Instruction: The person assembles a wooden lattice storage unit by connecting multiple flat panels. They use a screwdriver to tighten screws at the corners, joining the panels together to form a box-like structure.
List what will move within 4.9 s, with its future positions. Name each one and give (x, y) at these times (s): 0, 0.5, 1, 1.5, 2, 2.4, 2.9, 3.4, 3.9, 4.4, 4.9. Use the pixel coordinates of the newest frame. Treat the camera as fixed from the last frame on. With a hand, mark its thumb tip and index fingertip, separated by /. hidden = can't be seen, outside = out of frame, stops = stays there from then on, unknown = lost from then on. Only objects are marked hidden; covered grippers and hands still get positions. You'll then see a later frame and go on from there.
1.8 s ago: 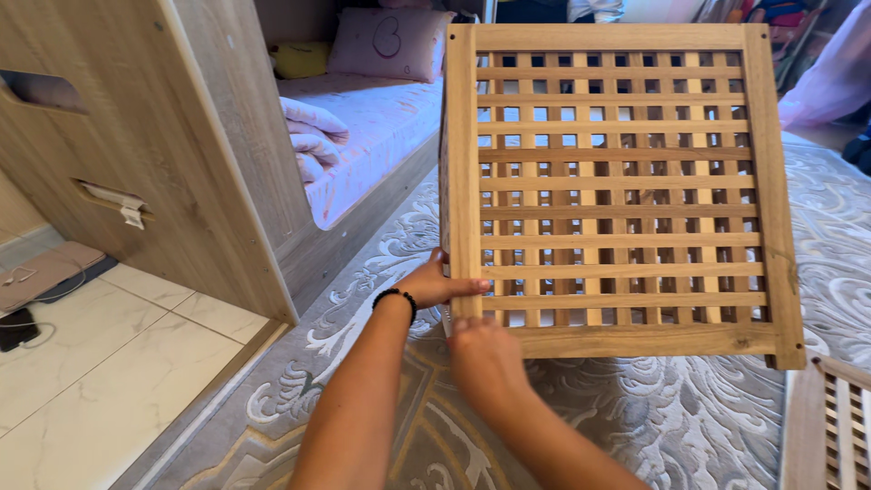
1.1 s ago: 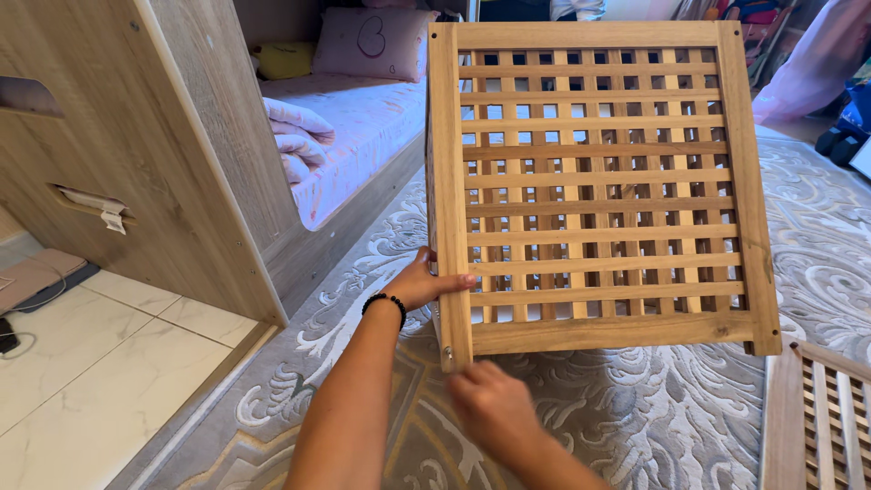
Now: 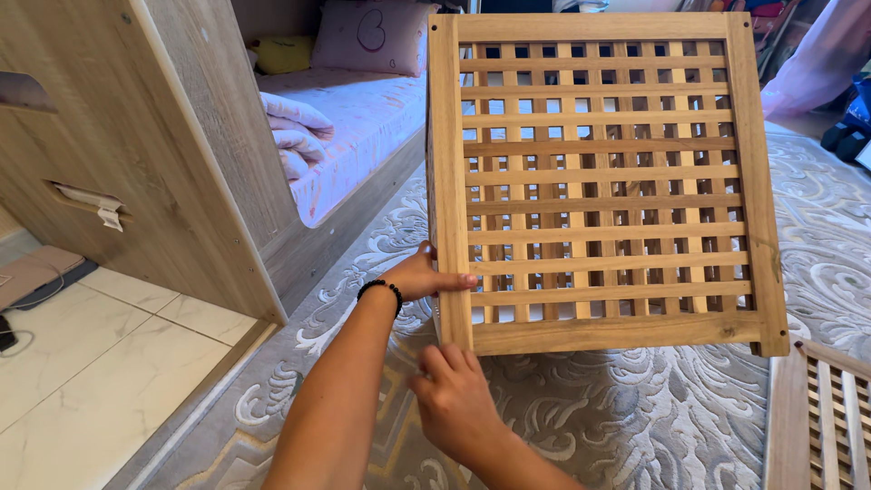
metal hex key: (461, 341) (465, 348) (460, 358) (455, 368) (458, 337) (400, 345) (468, 357) (411, 364) (433, 375) (467, 354) (452, 366)
right hand: (425, 395)/(415, 385) (486, 356)/(484, 355) (441, 375)/(430, 365) (454, 409)/(450, 402) (464, 320)/(467, 312) (421, 384)/(403, 353) (475, 379)/(487, 380) (439, 380)/(426, 359) (429, 399)/(446, 405) (474, 367)/(482, 367) (440, 417)/(452, 389)

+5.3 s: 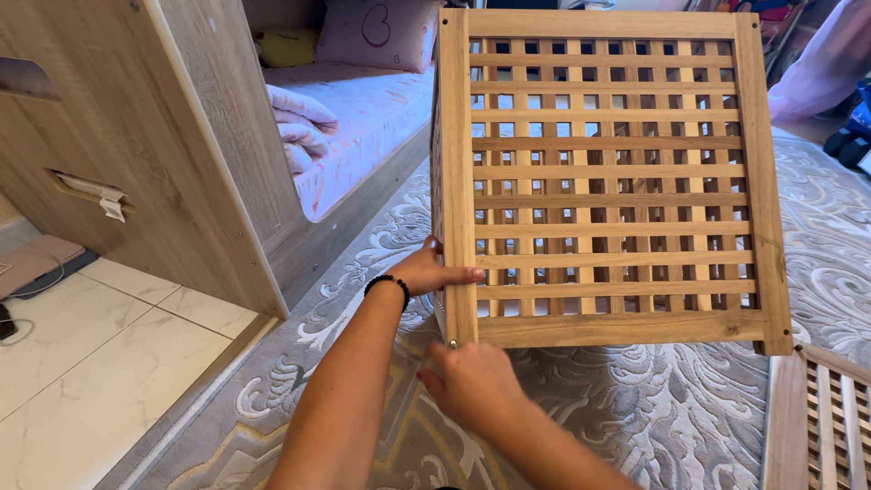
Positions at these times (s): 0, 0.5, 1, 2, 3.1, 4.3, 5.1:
wooden lattice box frame with base: (593, 195) (596, 193) (595, 188) (591, 189) (595, 205) (564, 214) (588, 216)
wooden lattice side panel: (610, 177) (611, 175) (613, 171) (609, 166) (603, 187) (573, 197) (598, 210)
metal hex key: (460, 356) (462, 354) (464, 351) hidden (594, 392) hidden hidden
left hand: (479, 277)/(444, 244) (481, 275)/(446, 247) (484, 272)/(450, 249) (482, 264)/(447, 246) (477, 269)/(451, 259) (457, 279)/(431, 276) (467, 313)/(443, 292)
right hand: (425, 379)/(435, 361) (429, 369)/(448, 346) (459, 371)/(458, 366) (449, 350)/(468, 340) (609, 397)/(606, 393) (658, 367)/(664, 370) (653, 311)/(699, 283)

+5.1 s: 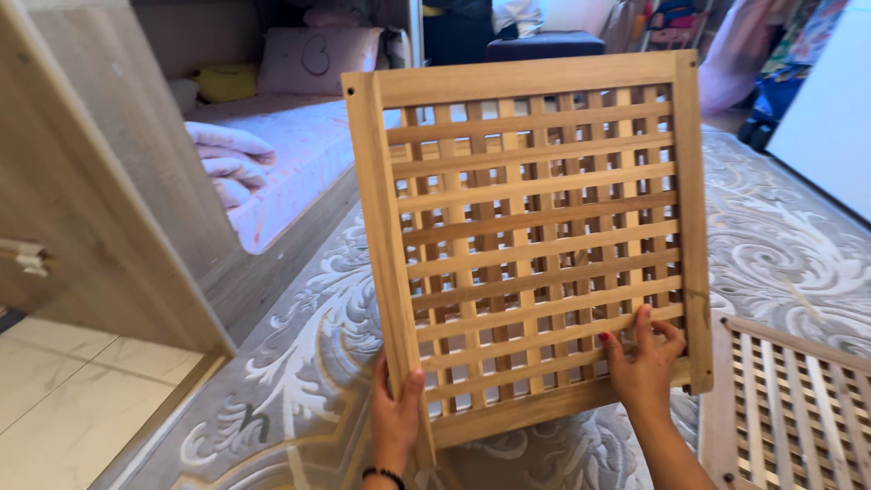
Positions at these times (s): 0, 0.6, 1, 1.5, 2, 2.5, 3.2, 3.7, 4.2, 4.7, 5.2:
wooden lattice box frame with base: (531, 252) (507, 255) (540, 242) (553, 263) (599, 284) (599, 283) (589, 281) (596, 283) (605, 287) (672, 284) (543, 272)
wooden lattice side panel: (540, 245) (552, 264) (579, 327) (591, 378) (616, 393) (621, 391) (606, 391) (601, 395) (600, 393) (581, 387) (563, 378)
left hand: (418, 373)/(393, 350) (464, 403)/(422, 367) (469, 442)/(432, 396) (462, 471)/(420, 422) (487, 418)/(428, 380) (475, 413)/(437, 397) (455, 394)/(436, 395) (443, 403)/(426, 397) (433, 400)/(418, 396) (649, 308)/(645, 287) (797, 242)/(802, 241)
right hand: (606, 339)/(644, 307) (597, 332)/(655, 313) (608, 388)/(665, 369) (630, 431)/(642, 421) (777, 313)/(794, 299) (766, 325)/(795, 301) (776, 312)/(796, 320) (779, 317)/(808, 312) (780, 323)/(813, 316) (777, 322)/(804, 320) (766, 332)/(790, 326)

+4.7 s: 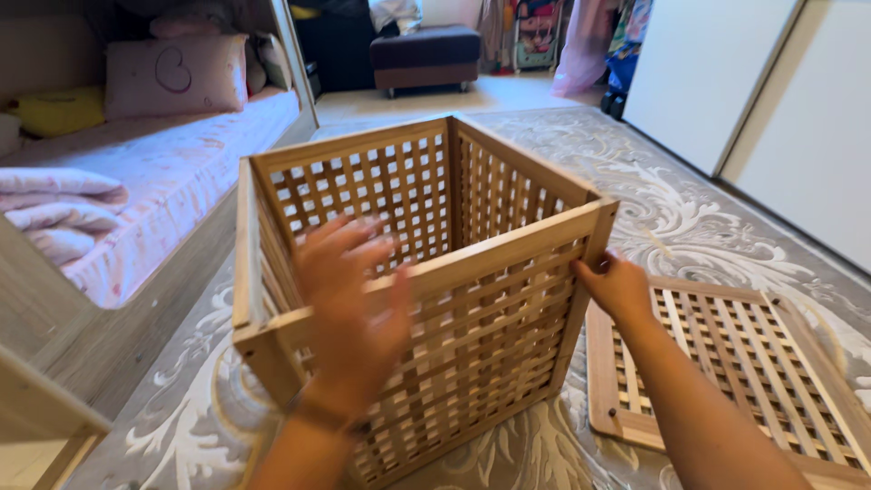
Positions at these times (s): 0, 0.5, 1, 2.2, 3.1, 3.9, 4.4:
wooden lattice box frame with base: (408, 256) (385, 260) (392, 256) (386, 260) stops
wooden lattice side panel: (442, 354) (420, 349) (449, 347) (445, 351) (451, 354) (458, 369) (624, 341)
left hand: (399, 278)/(383, 262) (573, 199)/(579, 197) (579, 204)/(569, 193) (528, 254)/(486, 258) (295, 424)/(277, 421) (285, 432)/(294, 422) (366, 365)/(419, 341)
right hand: (572, 265)/(594, 259) (562, 275)/(582, 267) (568, 280)/(587, 270) (570, 280)/(577, 283) (579, 295)/(574, 313) (611, 305)/(593, 330) outside/(801, 333)

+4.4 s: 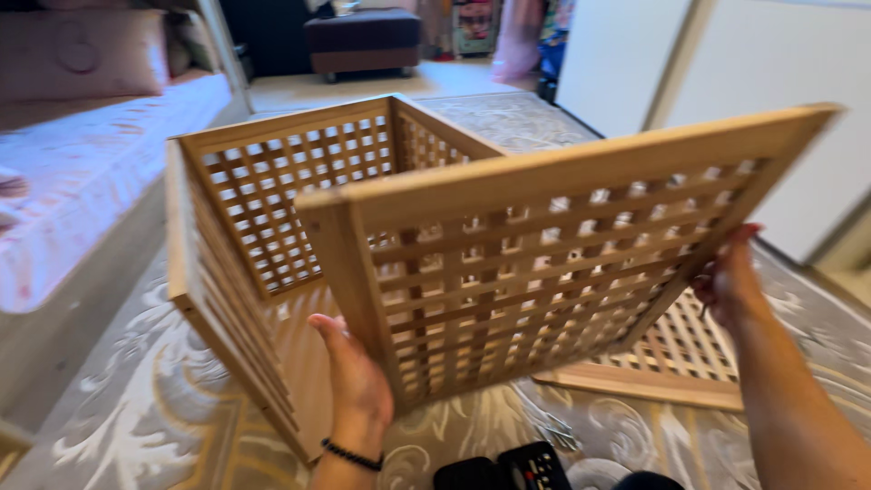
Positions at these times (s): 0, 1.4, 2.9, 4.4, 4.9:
wooden lattice box frame with base: (320, 245) (320, 245) (349, 264) (332, 262) (332, 244)
wooden lattice side panel: (544, 272) (647, 311) (608, 299) stops
metal hex key: (704, 308) (698, 401) hidden hidden hidden
left hand: (316, 316)/(367, 294) (591, 286)/(587, 280) (256, 374)/(213, 360) (160, 346)/(144, 338) (147, 304)/(139, 303)
right hand: (759, 233)/(691, 264) (727, 359)/(731, 372) (520, 256)/(528, 249) (487, 280)/(500, 278) (472, 302)/(486, 299)

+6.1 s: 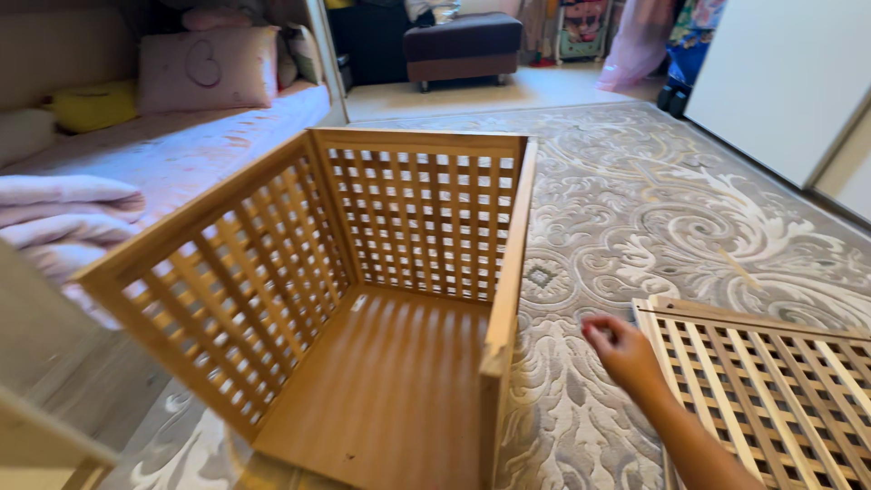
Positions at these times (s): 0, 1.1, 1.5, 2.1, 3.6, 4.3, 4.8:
wooden lattice box frame with base: (374, 299) (331, 278) (341, 305) (393, 304) (405, 289) (371, 289) (382, 269)
left hand: (361, 423)/(353, 418) (343, 465)/(339, 462) outside outside (294, 342)/(283, 343) (213, 303)/(193, 299) (457, 205)/(446, 174)
right hand: (587, 330)/(586, 324) (501, 217)/(511, 190) (486, 259)/(504, 231) (540, 324)/(575, 297) (421, 415)/(461, 382) (331, 449)/(344, 431) (569, 313)/(561, 308)

